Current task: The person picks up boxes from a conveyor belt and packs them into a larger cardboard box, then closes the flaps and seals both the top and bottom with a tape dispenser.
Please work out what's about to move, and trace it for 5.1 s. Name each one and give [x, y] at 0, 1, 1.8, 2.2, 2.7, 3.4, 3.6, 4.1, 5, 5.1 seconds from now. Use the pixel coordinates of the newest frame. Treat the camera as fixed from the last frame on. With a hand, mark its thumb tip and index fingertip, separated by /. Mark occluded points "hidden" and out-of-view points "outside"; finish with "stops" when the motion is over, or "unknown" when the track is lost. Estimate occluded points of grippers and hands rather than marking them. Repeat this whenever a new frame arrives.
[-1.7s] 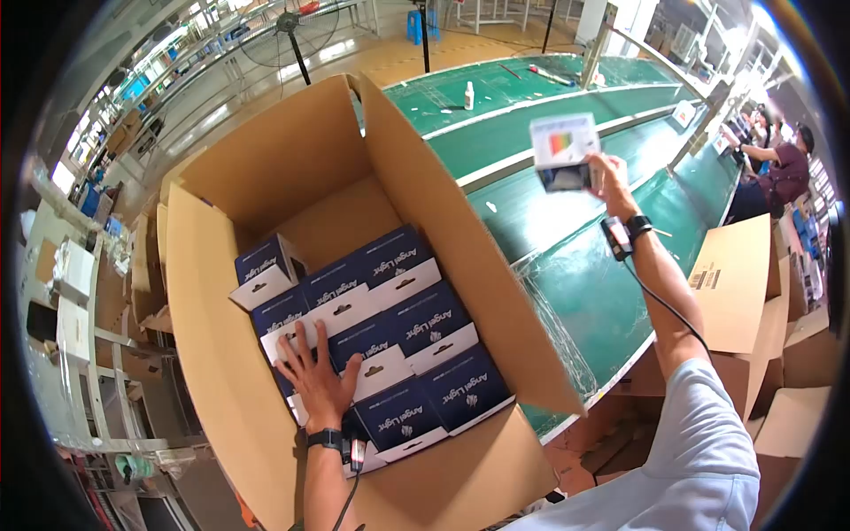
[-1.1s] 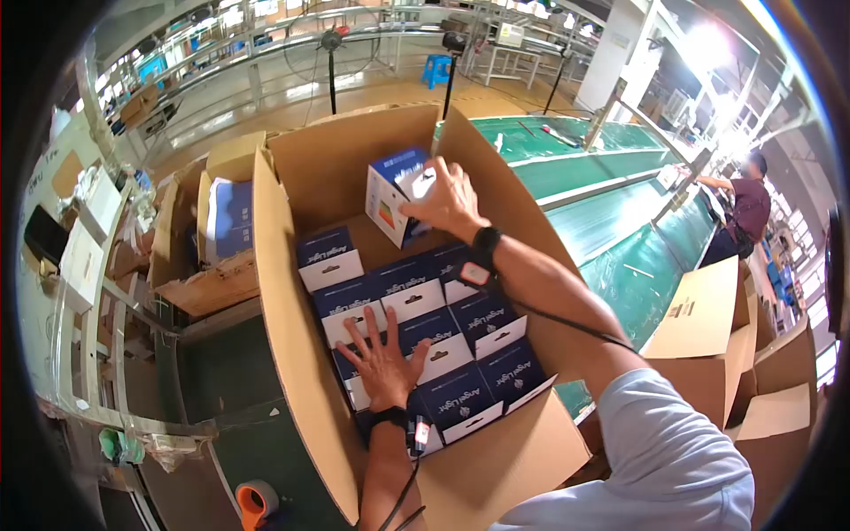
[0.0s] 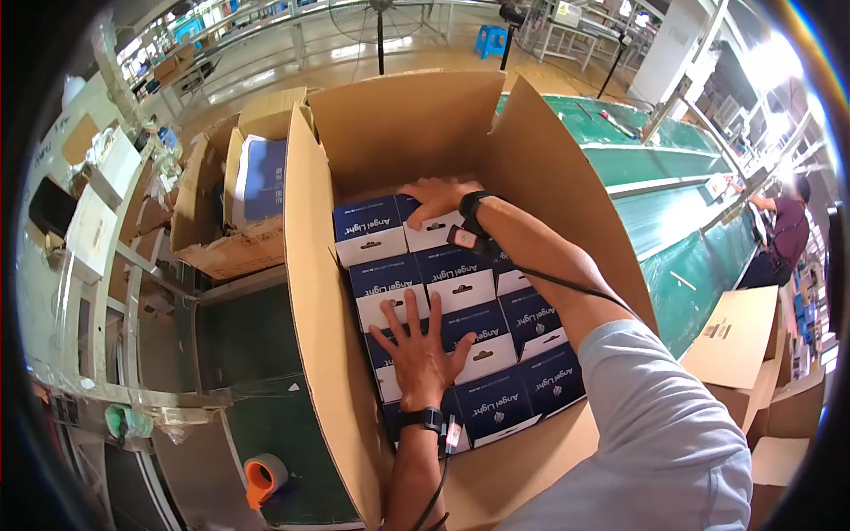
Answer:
large open cardboard carton: [445, 299] [471, 306] [477, 364] [468, 398] [488, 400] [489, 376] stops
blue and white Angel Light box: [430, 219] [436, 251] stops
left hand: [470, 337]/[433, 295] [504, 510]/[469, 502] [382, 527]/[354, 491] outside [512, 483]/[499, 454] [495, 453]/[475, 416] unknown
right hand: [421, 231]/[403, 192] [618, 310]/[615, 276] [618, 340]/[615, 309] [607, 366]/[615, 321] [629, 392]/[631, 372] [686, 419]/[695, 377] outside/[598, 522] [533, 459]/[545, 426] [512, 440]/[526, 400] [512, 439]/[525, 400]

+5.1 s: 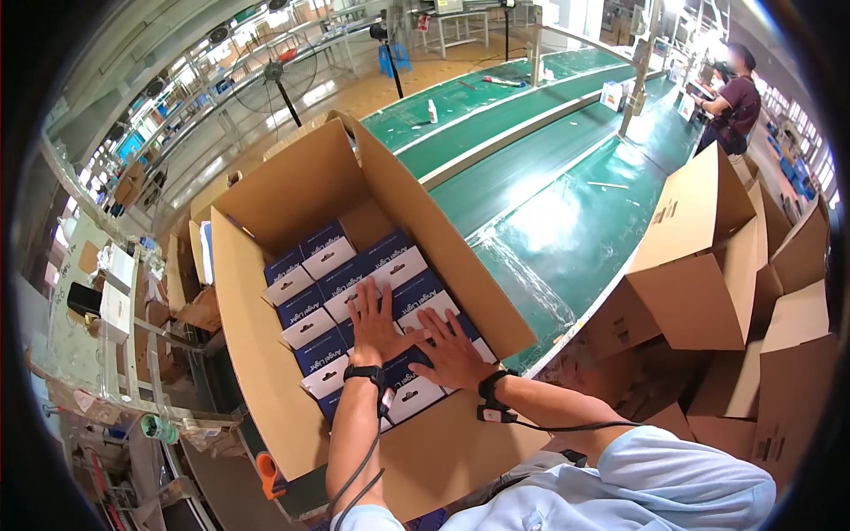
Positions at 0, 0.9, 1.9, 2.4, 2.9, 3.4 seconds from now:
left hand: [427, 332]/[385, 285] [403, 374]/[365, 341] [387, 387]/[357, 358] stops

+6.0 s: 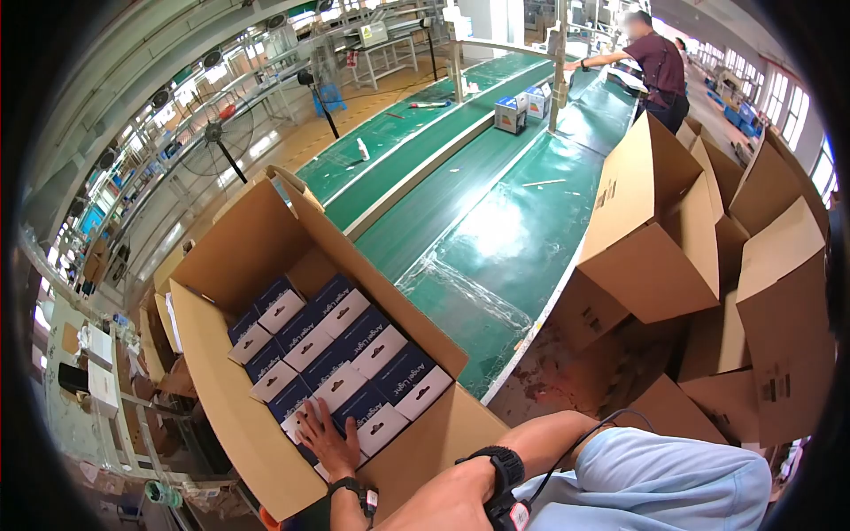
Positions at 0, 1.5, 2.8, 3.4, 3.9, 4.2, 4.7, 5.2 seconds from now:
right hand: outside [388, 432]/[383, 412] unknown

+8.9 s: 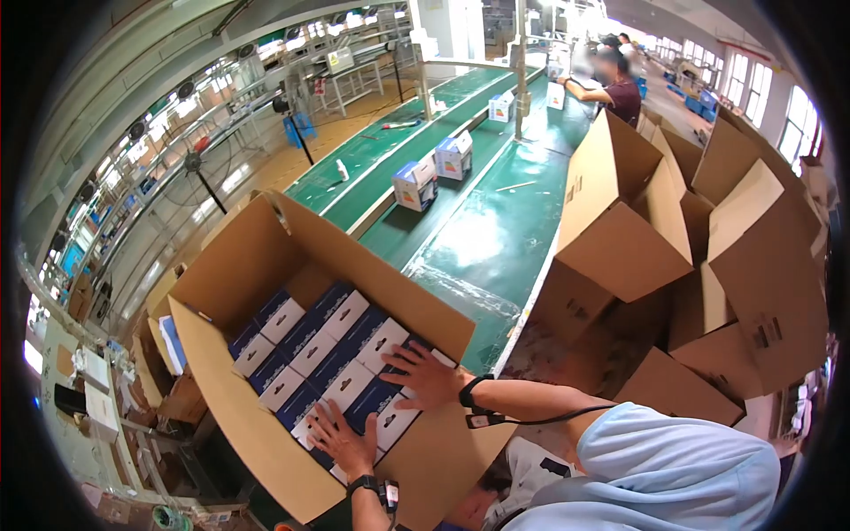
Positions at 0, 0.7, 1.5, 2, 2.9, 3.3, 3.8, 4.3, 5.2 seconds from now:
blue and white Angel Light box: [416, 185] [416, 185] [391, 195] [401, 209] [274, 264] [303, 284] [310, 283] stops
right hand: [398, 407]/[384, 375] [480, 267]/[478, 244] [395, 205]/[400, 185] [410, 205]/[423, 187] [276, 281]/[282, 241] [309, 315]/[313, 279] [304, 342]/[302, 318] [402, 404]/[385, 378] [401, 404]/[386, 378]

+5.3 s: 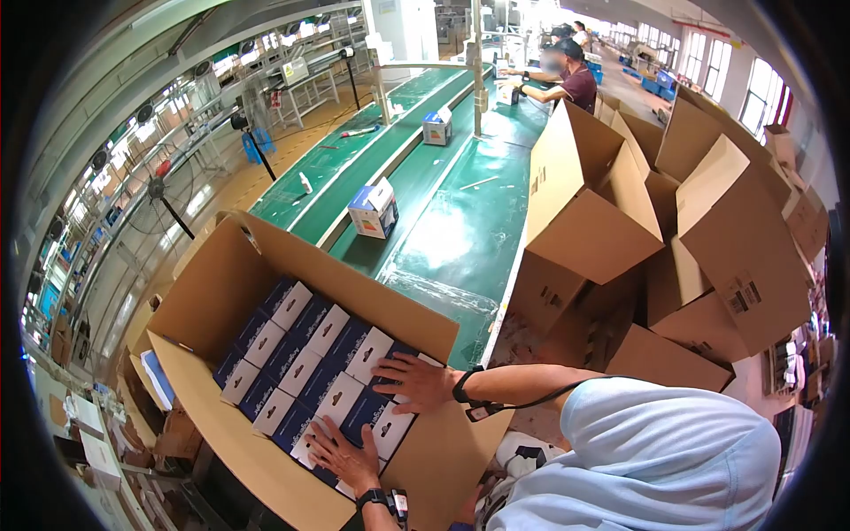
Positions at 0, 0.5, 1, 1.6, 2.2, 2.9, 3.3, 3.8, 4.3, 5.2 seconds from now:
blue and white Angel Light box: [373, 210] [373, 210] [373, 210] [373, 210] [373, 210] [373, 210] [373, 210] [373, 210] [296, 216] [153, 268]

